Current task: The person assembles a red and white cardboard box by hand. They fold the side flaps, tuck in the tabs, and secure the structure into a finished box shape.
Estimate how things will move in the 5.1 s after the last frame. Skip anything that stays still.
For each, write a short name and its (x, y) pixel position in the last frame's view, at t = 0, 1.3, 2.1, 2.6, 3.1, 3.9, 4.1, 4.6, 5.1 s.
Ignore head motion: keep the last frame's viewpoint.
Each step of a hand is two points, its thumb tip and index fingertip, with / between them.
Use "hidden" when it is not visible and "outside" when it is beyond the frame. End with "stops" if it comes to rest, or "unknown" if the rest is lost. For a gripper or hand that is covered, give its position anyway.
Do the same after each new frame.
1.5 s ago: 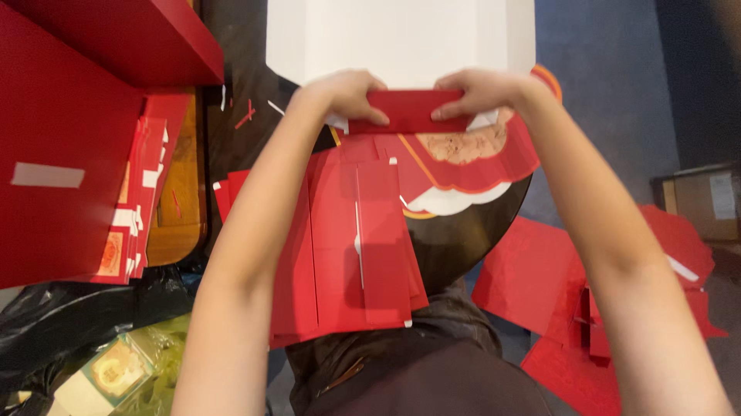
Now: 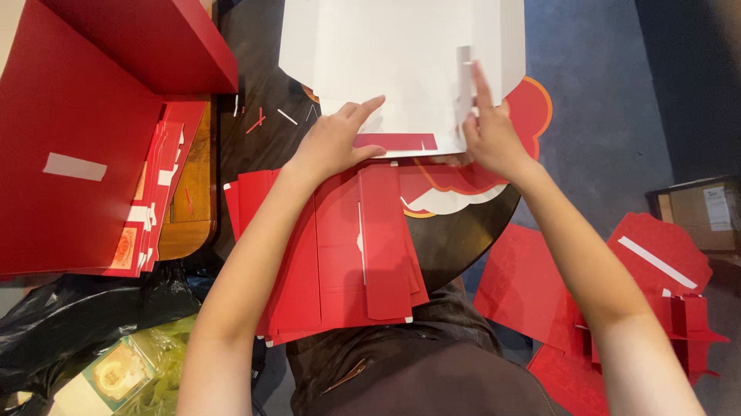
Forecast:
red and white cardboard box: (402, 67) (415, 127) (415, 127) (415, 130) (412, 126) (421, 127) (422, 131) (418, 127) (420, 133)
left hand: (381, 149)/(382, 96) (390, 228)/(384, 218) (406, 227)/(399, 197) (400, 226)/(400, 210) (407, 204)/(411, 198) (419, 217)/(445, 199) (426, 219)/(440, 207) (451, 214)/(454, 208) (384, 222)/(387, 203)
right hand: (466, 121)/(476, 64) (543, 220)/(546, 206) (490, 207)/(496, 172) (433, 238)/(440, 201) (429, 213)/(448, 201) (521, 171)/(574, 153) (524, 159)/(540, 139) (491, 177)/(503, 155) (464, 205)/(475, 205)

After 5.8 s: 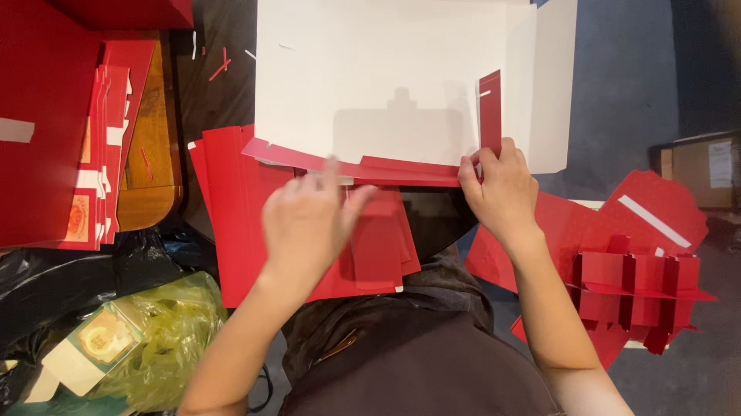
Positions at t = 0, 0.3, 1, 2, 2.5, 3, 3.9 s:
red and white cardboard box: (411, 83) (413, 89) (413, 85) (414, 110) (418, 97) stops
left hand: (369, 191)/(339, 163) (387, 180)/(353, 152) (390, 193)/(361, 170) outside outside outside outside
right hand: (466, 161)/(475, 166) (466, 157)/(473, 166) (489, 149)/(498, 139) (504, 13)/outside outside outside outside

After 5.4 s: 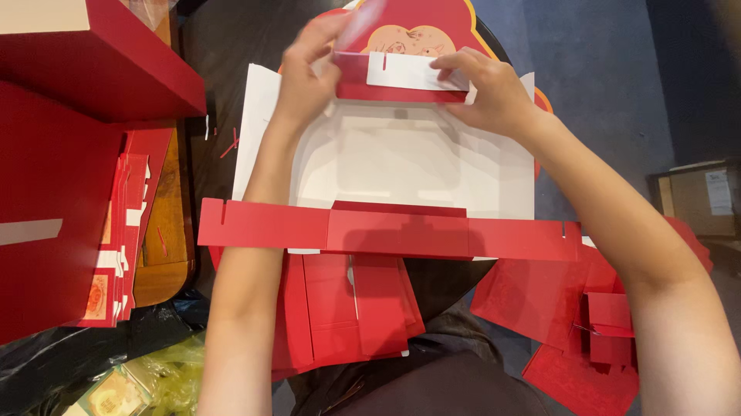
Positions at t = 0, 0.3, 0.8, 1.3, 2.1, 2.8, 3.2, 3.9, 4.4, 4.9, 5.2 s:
red and white cardboard box: (396, 159) (397, 165) (398, 164) (397, 163) (398, 166) (407, 159) (406, 200) (410, 206) (417, 211) stops
left hand: (332, 72)/(353, 24) (385, 109)/(381, 87) (384, 127)/(375, 73) (388, 111)/(367, 75) (357, 91)/(380, 71) (244, 175)/(217, 137) (329, 206)/(290, 159) (332, 146)/(335, 97) (367, 135)/(371, 122) (377, 133)/(405, 94) (386, 135)/(419, 101)
right hand: (446, 103)/(446, 77) (444, 101)/(441, 64) (433, 118)/(435, 78) (435, 107)/(448, 78) (441, 94)/(442, 76) (494, 122)/(497, 83) (500, 239)/(519, 179) (482, 164)/(467, 129) (449, 122)/(460, 132) (443, 126)/(453, 132) (442, 130)/(448, 135)

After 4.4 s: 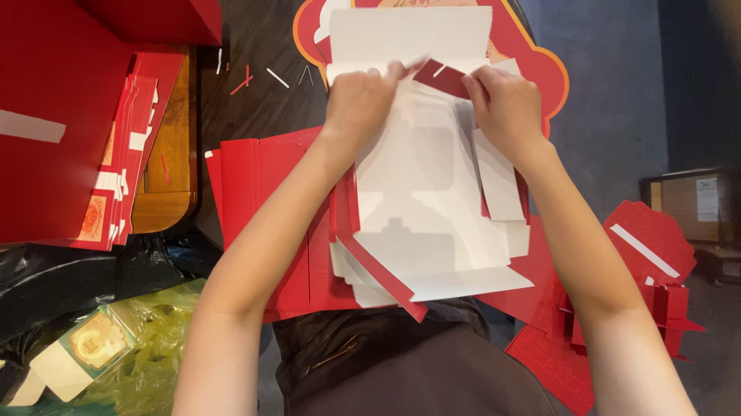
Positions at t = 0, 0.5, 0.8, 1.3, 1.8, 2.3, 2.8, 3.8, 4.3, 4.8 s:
red and white cardboard box: (423, 171) (423, 171) (425, 171) (434, 177) (423, 183) (421, 180) (416, 177) (414, 176) (406, 176) (412, 182)
left hand: (378, 86)/(383, 72) (391, 82)/(427, 38) (398, 87)/(439, 50) (400, 111)/(427, 79) (385, 317)/(388, 264) (402, 298)/(402, 282) (413, 257)/(401, 268) (381, 332)/(399, 276) (390, 330)/(383, 278) (366, 292)/(381, 268)
right hand: (466, 78)/(475, 90) (459, 82)/(467, 90) (457, 86)/(462, 93) (481, 133)/(500, 73) (513, 226)/(490, 205) (506, 229)/(489, 214) (486, 231)/(494, 224) (521, 228)/(496, 239) (517, 225)/(502, 230) (514, 227)/(511, 226)

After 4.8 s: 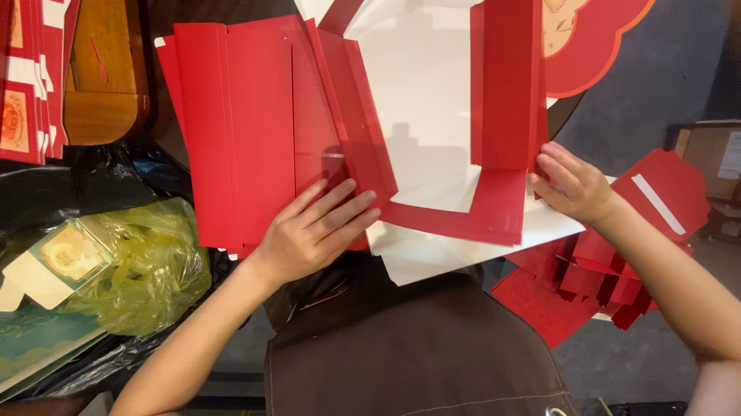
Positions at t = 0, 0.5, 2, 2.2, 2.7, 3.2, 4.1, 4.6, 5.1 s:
red and white cardboard box: (423, 106) (418, 110) (423, 112) (420, 116) (427, 113) (433, 117) (435, 126) (432, 124) (440, 90)
left hand: (356, 232)/(375, 208) (364, 238)/(372, 226) (363, 248)/(366, 229) (360, 246)/(366, 227) (362, 242)/(355, 226) (361, 240)/(353, 226) (358, 231)/(344, 226) (341, 232)/(354, 222) (364, 224)/(338, 147)
right hand: (532, 173)/(528, 172) (538, 196)/(528, 185) (537, 178)/(549, 198) (533, 190)/(529, 191) (547, 196)/(552, 194) (526, 211)/(551, 199) (528, 217)/(547, 208) (517, 223)/(553, 194) (528, 191)/(556, 167)

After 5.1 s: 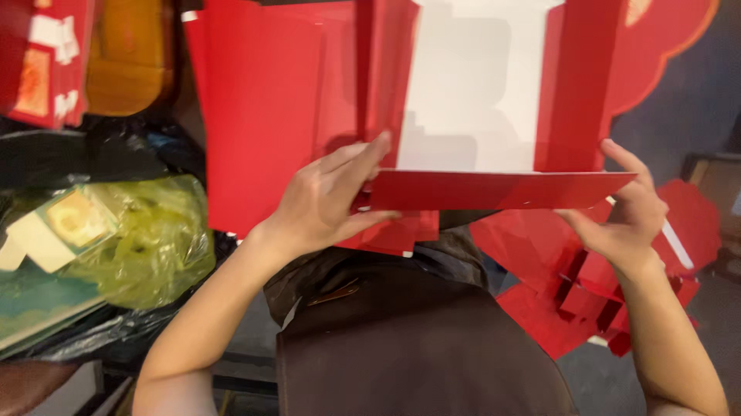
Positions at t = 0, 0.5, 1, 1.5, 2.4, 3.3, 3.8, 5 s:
red and white cardboard box: (486, 90) (475, 54) (485, 51) (472, 52) (464, 64) (474, 60) (483, 66) (480, 68)
left hand: (394, 220)/(384, 138) (404, 184)/(410, 132) (403, 165)/(423, 120) (393, 178)/(445, 144) (468, 178)/(482, 134) (474, 188)/(485, 143) (467, 182)/(473, 153) (399, 169)/(411, 164)
right hand: (556, 202)/(590, 180) (564, 177)/(646, 130) (548, 166)/(560, 139) (515, 173)/(530, 125) (572, 40)/outside (457, 137)/(446, 139) (619, 113)/(614, 96) (495, 182)/(524, 168)

